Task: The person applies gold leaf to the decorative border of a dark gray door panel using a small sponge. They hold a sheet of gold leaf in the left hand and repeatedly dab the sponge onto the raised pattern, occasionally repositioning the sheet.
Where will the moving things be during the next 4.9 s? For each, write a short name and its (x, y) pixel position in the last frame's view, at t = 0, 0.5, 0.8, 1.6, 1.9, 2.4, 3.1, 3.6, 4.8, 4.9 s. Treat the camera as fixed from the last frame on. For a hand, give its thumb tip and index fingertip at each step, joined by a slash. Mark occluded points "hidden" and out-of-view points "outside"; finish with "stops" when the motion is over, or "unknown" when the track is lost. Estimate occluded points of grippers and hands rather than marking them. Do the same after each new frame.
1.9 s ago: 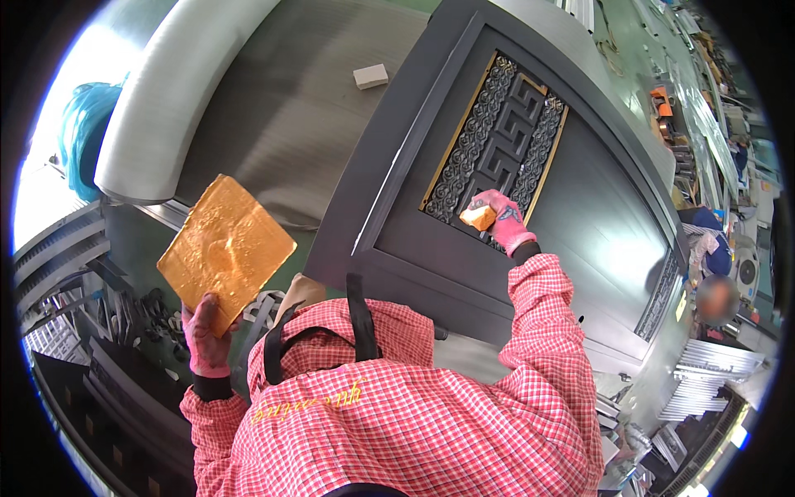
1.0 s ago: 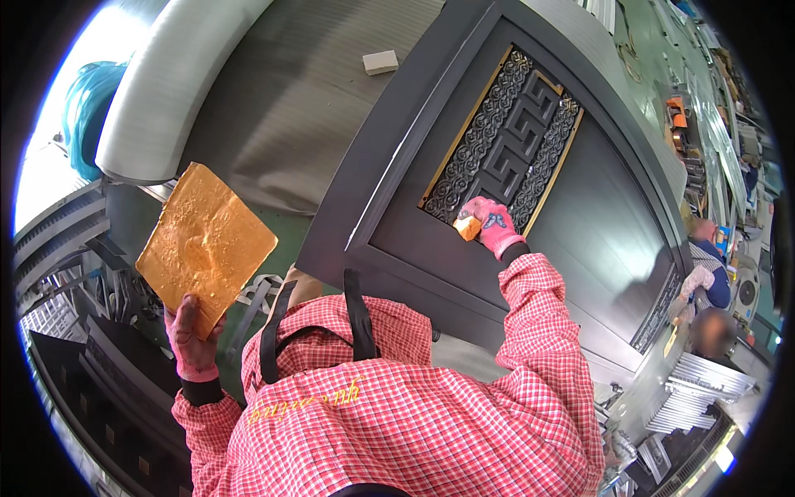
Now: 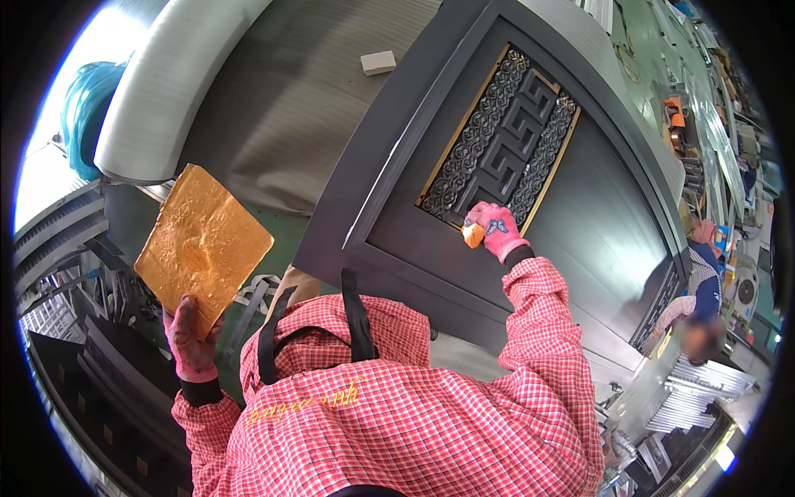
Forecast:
gold-coated rectangular sheet: (202, 250) (203, 250) (204, 250) (209, 251) (212, 249) (232, 245) (309, 229) (309, 224) (286, 231) (285, 232)
small gold-stained sponge: (473, 234) (483, 241) (486, 244) (500, 234) (503, 232) (495, 234) (369, 250) (465, 216) (501, 223) (504, 218)
left hand: (186, 299)/(181, 281) (186, 298)/(181, 280) (186, 298)/(181, 280) (190, 298)/(184, 278) (192, 297)/(189, 277) (209, 291)/(206, 268) (282, 263)/(283, 232) (275, 258)/(277, 232) (259, 275)/(252, 251) (258, 274)/(251, 252)
right hand: (479, 225)/(470, 220) (487, 233)/(480, 228) (488, 234)/(486, 229) (501, 243)/(501, 224) (500, 241)/(502, 225) (498, 238)/(501, 224) (367, 261)/(378, 232) (449, 236)/(468, 212) (504, 229)/(509, 216) (503, 227)/(508, 214)

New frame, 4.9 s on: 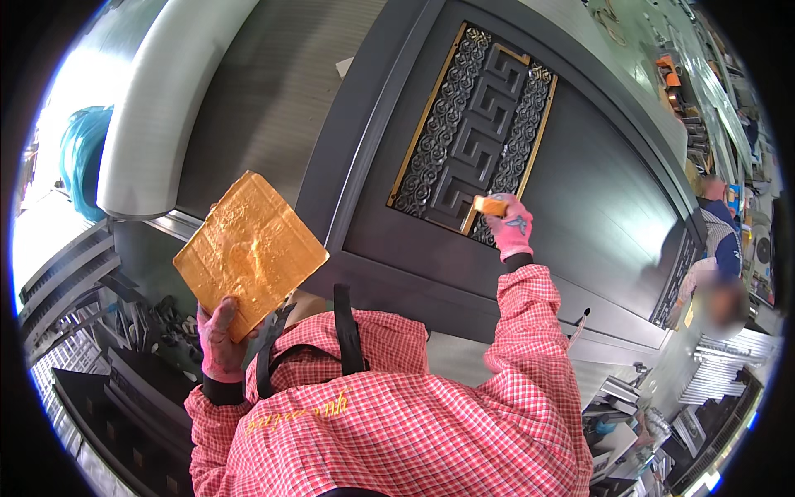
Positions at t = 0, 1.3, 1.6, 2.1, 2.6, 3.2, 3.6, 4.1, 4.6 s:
gold-coated rectangular sheet: (250, 255) (247, 263) (248, 262) (252, 264) (302, 251) (286, 253) (278, 259) (279, 255) (269, 258)
small gold-stained sponge: (489, 206) (475, 200) (474, 198) (473, 197) (383, 232) (440, 191) (454, 203) (446, 207) (434, 207)
left hand: (227, 298)/(223, 277) (226, 306)/(225, 282) (226, 307)/(225, 284) (231, 309)/(231, 286) (281, 293)/(274, 266) (267, 292)/(261, 270) (256, 295)/(253, 277) (255, 293)/(254, 275) (250, 296)/(249, 279)
right hand: (489, 215)/(493, 201) (475, 212)/(474, 195) (478, 205)/(480, 190) (479, 203)/(483, 185) (373, 253)/(381, 219) (433, 216)/(435, 188) (454, 213)/(458, 195) (451, 214)/(454, 198) (441, 206)/(431, 195)

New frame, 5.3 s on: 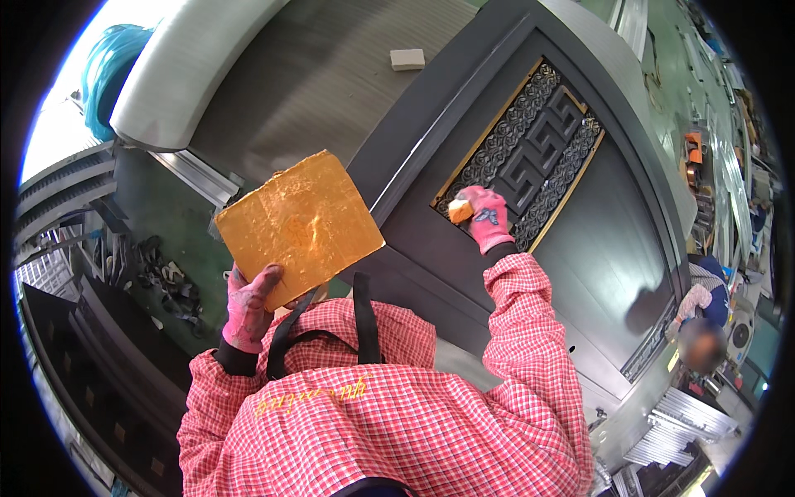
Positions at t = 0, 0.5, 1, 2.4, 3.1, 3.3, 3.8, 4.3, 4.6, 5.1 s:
gold-coated rectangular sheet: (299, 230) (297, 230) (296, 230) (335, 232) (340, 224) (317, 224) (313, 229) stops
small gold-stained sponge: (461, 210) (455, 206) (465, 207) (463, 201) (531, 228) (525, 253) (502, 258) (514, 262) (511, 261) (507, 251)
left hand: (274, 265)/(271, 246) (272, 267)/(269, 248) (272, 265)/(269, 246) (314, 265)/(304, 238) (308, 258)/(301, 235) (288, 257)/(283, 238) stops
right hand: (468, 211)/(462, 197) (467, 205)/(456, 193) (474, 203)/(466, 192) (456, 216)/(462, 192) (517, 238)/(529, 216) (526, 255)/(530, 239) (511, 255)/(509, 241) (519, 256)/(515, 246) (520, 254)/(517, 242) (517, 250)/(516, 237)

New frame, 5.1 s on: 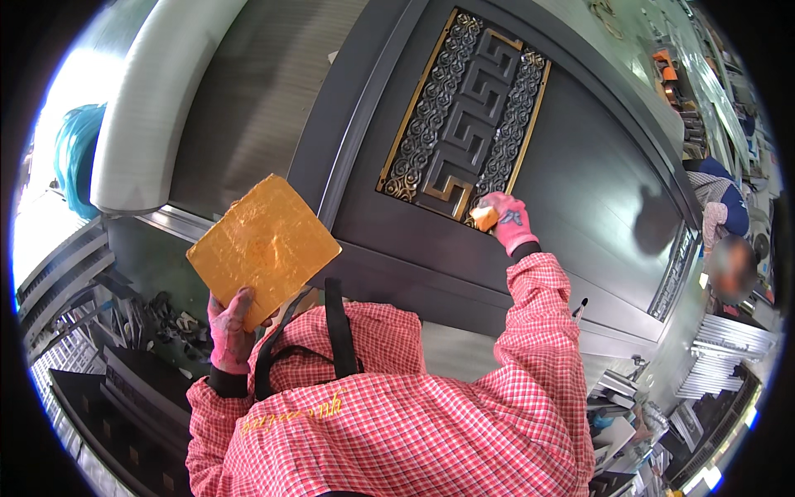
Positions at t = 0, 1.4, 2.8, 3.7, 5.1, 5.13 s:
gold-coated rectangular sheet: (263, 251) (265, 253) (288, 248) (269, 256) (276, 256) (276, 255)
small gold-stained sponge: (484, 217) (456, 186) (414, 204) (456, 195) (472, 189) (474, 187)
left hand: (245, 289)/(241, 272) (245, 291)/(241, 273) (272, 285)/(262, 263) (253, 292)/(246, 273) (261, 295)/(253, 275) (262, 294)/(253, 274)
right hand: (495, 214)/(489, 201) (465, 191)/(468, 172) (400, 222)/(413, 197) (456, 203)/(461, 188) (467, 203)/(466, 185) (467, 203)/(466, 185)

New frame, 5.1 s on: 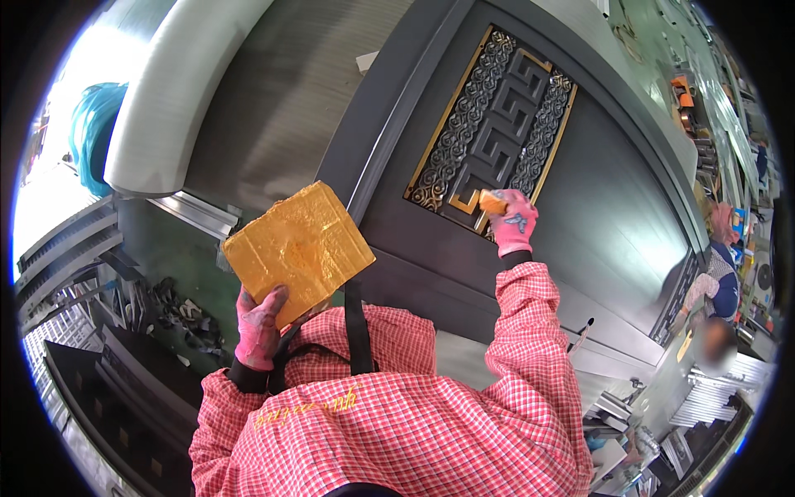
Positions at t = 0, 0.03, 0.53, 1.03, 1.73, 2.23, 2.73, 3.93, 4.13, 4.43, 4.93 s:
gold-coated rectangular sheet: (299, 252) (300, 251) (324, 250) (324, 250) (310, 251) stops
small gold-stained sponge: (493, 203) (495, 200) (407, 222) (402, 237) (486, 194) (504, 199) (497, 202) (499, 227) (499, 226) (466, 221) (464, 227)
left hand: (282, 289)/(274, 269) (282, 289)/(274, 268) (309, 284)/(297, 257) (308, 288)/(298, 261) (292, 287)/(281, 264) stops
right hand: (487, 216)/(488, 198) (487, 215)/(488, 197) (400, 237)/(406, 211) (398, 248)/(406, 220) (488, 203)/(494, 186) (503, 208)/(505, 192) (500, 207)/(501, 192) (493, 237)/(497, 219) (494, 233)/(493, 215) (472, 210)/(466, 206) (467, 214)/(460, 210)

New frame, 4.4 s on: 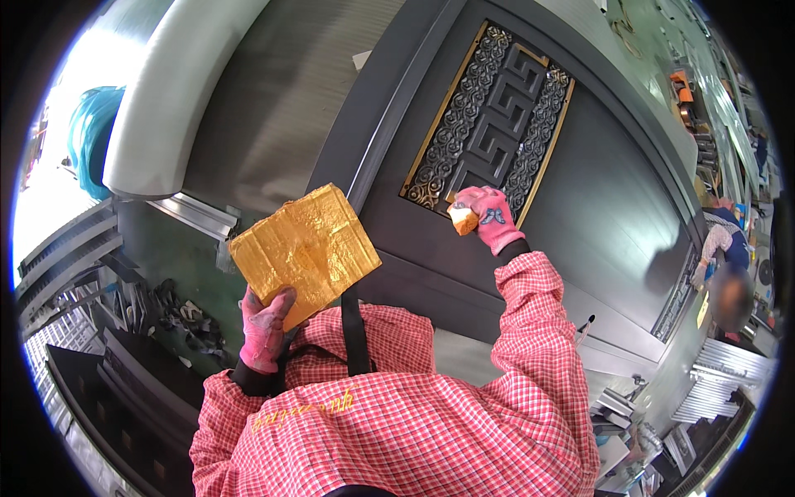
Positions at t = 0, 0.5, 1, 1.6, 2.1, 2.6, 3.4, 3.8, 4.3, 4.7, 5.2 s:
gold-coated rectangular sheet: (304, 255) (302, 257) (303, 255) (303, 257) (303, 256) (301, 255) (301, 250) (280, 242) (204, 240) (170, 244) (167, 240)
small gold-stained sponge: (462, 219) (460, 225) (482, 237) (488, 228) (492, 218) (510, 192) (547, 206) (564, 456) (110, 485) (116, 332) (123, 486)
left hand: (288, 292)/(278, 271) (287, 294)/(276, 273) (287, 294)/(277, 271) (287, 294)/(276, 272) (286, 294)/(275, 271) (285, 293)/(274, 270) (283, 287)/(272, 264) (257, 277)/(255, 255) (189, 270)/(192, 251) (158, 271)/(163, 255) (158, 266)/(160, 250)
right hand: (468, 208)/(462, 204) (462, 211)/(456, 207) (487, 220)/(481, 217) (493, 230)/(487, 215) (494, 215)/(493, 201) (503, 206)/(504, 190) (534, 209)/(545, 202) (512, 415)/(606, 396) (116, 430)/(88, 446) (121, 346)/(110, 305) outside/(130, 495)

